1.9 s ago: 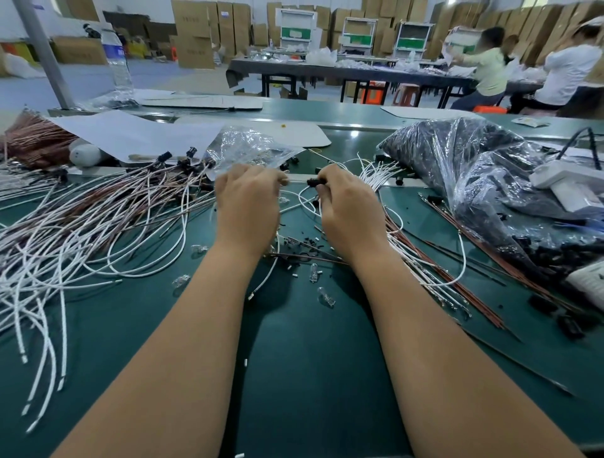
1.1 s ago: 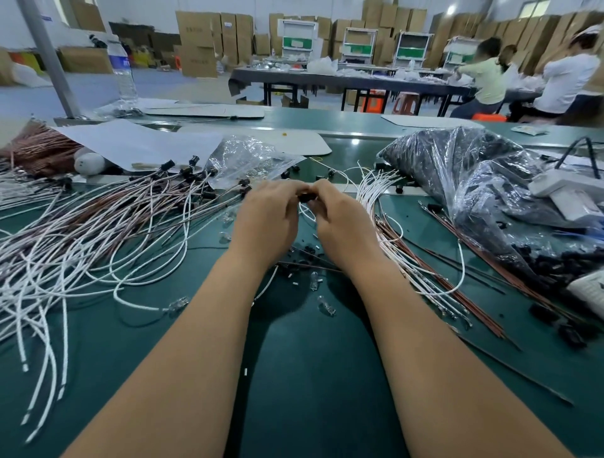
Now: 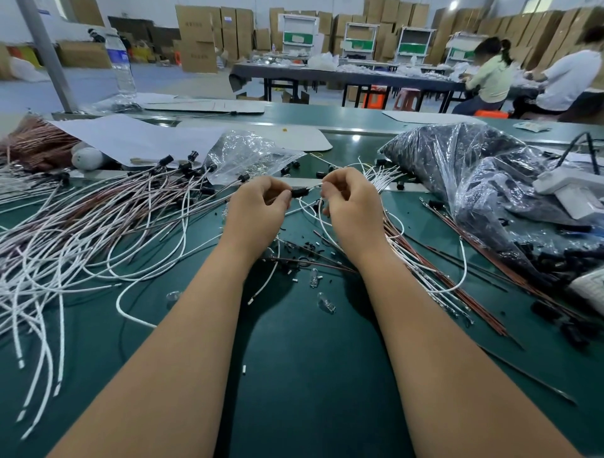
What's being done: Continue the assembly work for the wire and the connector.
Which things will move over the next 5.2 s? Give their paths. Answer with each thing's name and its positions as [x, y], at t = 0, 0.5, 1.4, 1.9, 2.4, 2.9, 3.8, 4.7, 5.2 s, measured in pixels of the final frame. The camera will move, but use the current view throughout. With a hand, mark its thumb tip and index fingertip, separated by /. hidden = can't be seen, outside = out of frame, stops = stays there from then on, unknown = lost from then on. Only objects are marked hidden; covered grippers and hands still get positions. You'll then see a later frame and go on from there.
black socket with white and brown wire leads: [299, 193] [313, 191] [306, 188] [301, 201] [294, 193] [304, 196] [309, 200] [306, 197] [297, 197]
left hand: [286, 192]/[292, 192] [303, 192]/[306, 195] [298, 191]/[299, 188] [295, 198]/[293, 203] [284, 192]/[284, 194] [294, 194]/[296, 197] [296, 204]/[304, 200] [286, 192]/[287, 192] [285, 199]/[287, 200]
right hand: [326, 183]/[322, 184] [325, 183]/[324, 184] [311, 198]/[310, 203] [334, 233]/[330, 233] [342, 184]/[335, 184] [335, 188]/[326, 190] [326, 198]/[317, 185] [307, 199]/[305, 199] [306, 207]/[309, 195]

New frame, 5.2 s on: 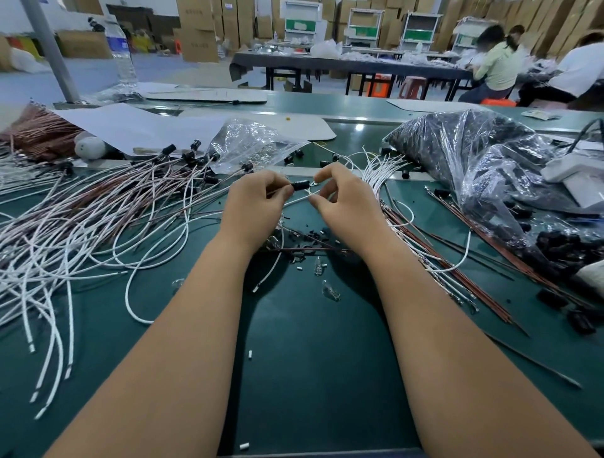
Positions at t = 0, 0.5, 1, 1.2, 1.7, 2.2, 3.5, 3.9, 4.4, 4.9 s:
black socket with white and brown wire leads: [301, 185] [303, 182] [309, 184] [311, 183] [311, 183] [312, 182] [264, 155] [243, 160] [287, 175] [310, 185]
left hand: [289, 187]/[292, 188] [293, 185]/[294, 187] [299, 189]/[301, 195] [302, 189]/[302, 196] [302, 188]/[305, 192] [300, 187]/[303, 195] [256, 165]/[261, 162] [237, 168]/[241, 169] [278, 183]/[286, 189] [301, 192]/[306, 196]
right hand: [310, 195]/[313, 183] [322, 179]/[320, 184] [326, 179]/[323, 180] [327, 177]/[324, 180] [329, 177]/[325, 181] [325, 177]/[320, 183] [317, 198]/[300, 191] [263, 218]/[252, 203] [297, 201]/[297, 198] [326, 170]/[324, 171]

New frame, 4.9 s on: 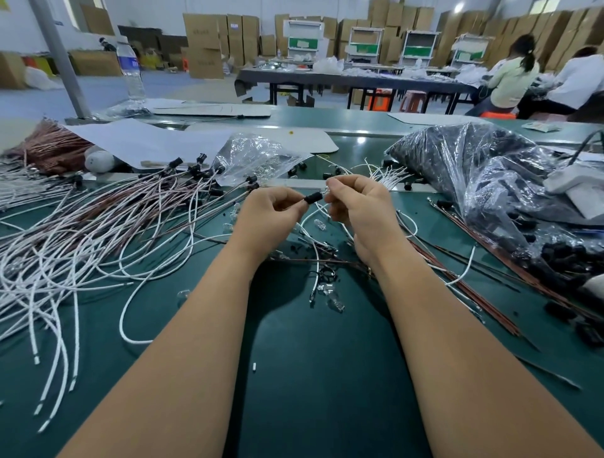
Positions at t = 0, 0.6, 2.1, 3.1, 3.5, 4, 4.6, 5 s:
small clear bulb: [326, 193] [325, 193] [327, 194] [331, 190] [325, 195] [321, 199] [320, 204] hidden
right hand: [329, 183]/[327, 183] [325, 187]/[326, 188] [334, 191]/[332, 194] [336, 189]/[333, 191] [331, 192]/[328, 196] [322, 198]/[324, 201] [321, 201]/[320, 204] [325, 200]/[325, 203]

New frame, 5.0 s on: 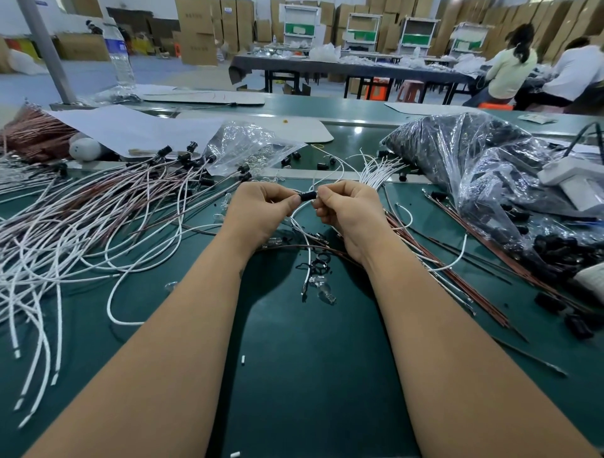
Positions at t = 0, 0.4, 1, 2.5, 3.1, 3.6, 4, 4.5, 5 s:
black socket with white and brown wire leads: [308, 196] [304, 200] [281, 180] [304, 192] [302, 194] [303, 201] [301, 200] [302, 187] [265, 130]
left hand: [300, 199]/[302, 196] [296, 201]/[300, 202] [273, 184]/[282, 188] [291, 190]/[294, 203] [291, 191]/[293, 202] [296, 202]/[296, 211] [294, 201]/[295, 208] [297, 188]/[304, 193] [221, 149]/[224, 143]
right hand: [319, 191]/[319, 194] [315, 197]/[315, 200] [328, 179]/[325, 181] [320, 190]/[321, 184] [316, 190]/[316, 190] [313, 197]/[315, 198] [309, 199]/[311, 201] [308, 183]/[309, 180] [336, 171]/[335, 163]

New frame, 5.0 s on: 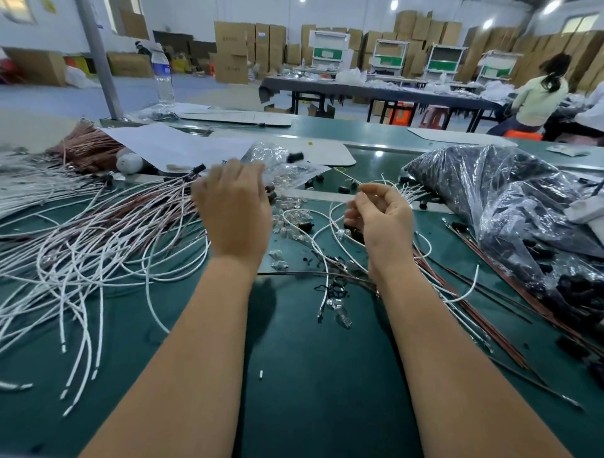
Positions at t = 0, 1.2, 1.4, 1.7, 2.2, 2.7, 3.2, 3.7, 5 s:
small black connector: hidden hidden hidden [309, 205] [322, 203] [326, 209] [323, 212] [323, 214] hidden
white wire: hidden [477, 303] [477, 303] [488, 313] [488, 313] [485, 313] [489, 314] [488, 309] [514, 351]
left hand: [253, 173]/[256, 167] [307, 231]/[319, 221] [308, 235]/[317, 231] [318, 210]/[312, 200] [320, 212]/[321, 201] [321, 217]/[326, 207] [327, 222]/[326, 207] [325, 224]/[326, 209] [298, 228]/[312, 221]
right hand: [358, 198]/[358, 191] [344, 218]/[329, 214] [331, 203]/[326, 209] [341, 202]/[334, 198] [343, 198]/[340, 200] [339, 212]/[329, 210] [341, 210]/[336, 207] [337, 212]/[332, 216] [378, 220]/[372, 222]

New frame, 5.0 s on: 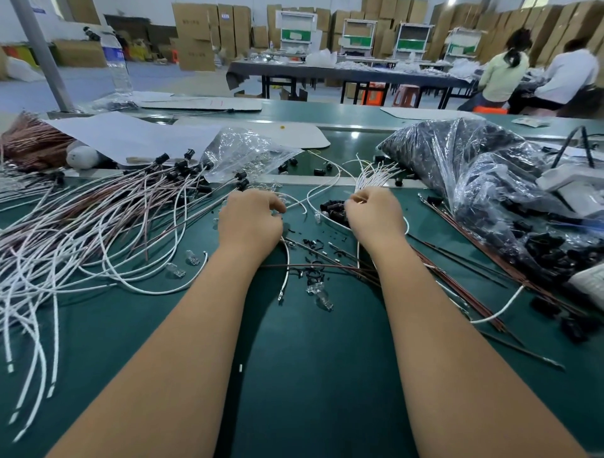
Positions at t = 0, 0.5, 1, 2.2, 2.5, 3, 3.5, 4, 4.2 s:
small black connector: hidden [312, 190] [278, 188] hidden hidden hidden [283, 187] [292, 185] [291, 188]
white wire: [491, 317] [476, 302] [472, 301] [469, 309] [469, 310] [478, 321] [484, 322] stops
left hand: [273, 214]/[287, 206] [301, 199]/[306, 179] [276, 177]/[278, 179] [282, 178]/[282, 184] [276, 176]/[274, 187] [275, 181]/[275, 188] [285, 191]/[288, 181] [290, 192]/[291, 180] [291, 199]/[292, 183]
right hand: [355, 200]/[349, 203] [316, 201]/[315, 192] [327, 214]/[319, 206] [289, 199]/[289, 198] [313, 191]/[302, 188] [293, 202]/[286, 201] [315, 186]/[307, 183] [310, 194]/[304, 192] [309, 196]/[302, 193]

